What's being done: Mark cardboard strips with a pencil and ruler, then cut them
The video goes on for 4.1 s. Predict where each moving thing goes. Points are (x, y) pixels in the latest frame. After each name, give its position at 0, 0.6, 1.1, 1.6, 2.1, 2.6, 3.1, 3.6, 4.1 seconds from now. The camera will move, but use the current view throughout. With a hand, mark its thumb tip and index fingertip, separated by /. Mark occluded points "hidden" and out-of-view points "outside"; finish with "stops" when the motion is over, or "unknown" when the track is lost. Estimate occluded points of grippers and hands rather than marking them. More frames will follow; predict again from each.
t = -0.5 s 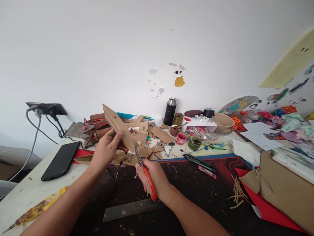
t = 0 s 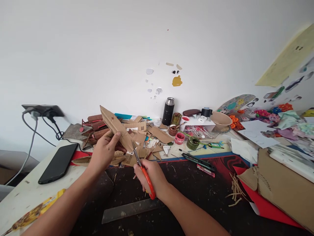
left hand: (123, 131)/(124, 132) (123, 131)/(123, 132) (122, 131)/(122, 133) (123, 130)/(120, 135) (123, 130)/(120, 135) (122, 131)/(119, 134) stops
right hand: (131, 167)/(136, 175) (122, 177)/(131, 171) (120, 182)/(131, 171) (119, 183)/(129, 170) (119, 182)/(126, 168) (118, 189)/(126, 170) (121, 177)/(126, 170) (125, 172)/(127, 170) (123, 175)/(127, 171)

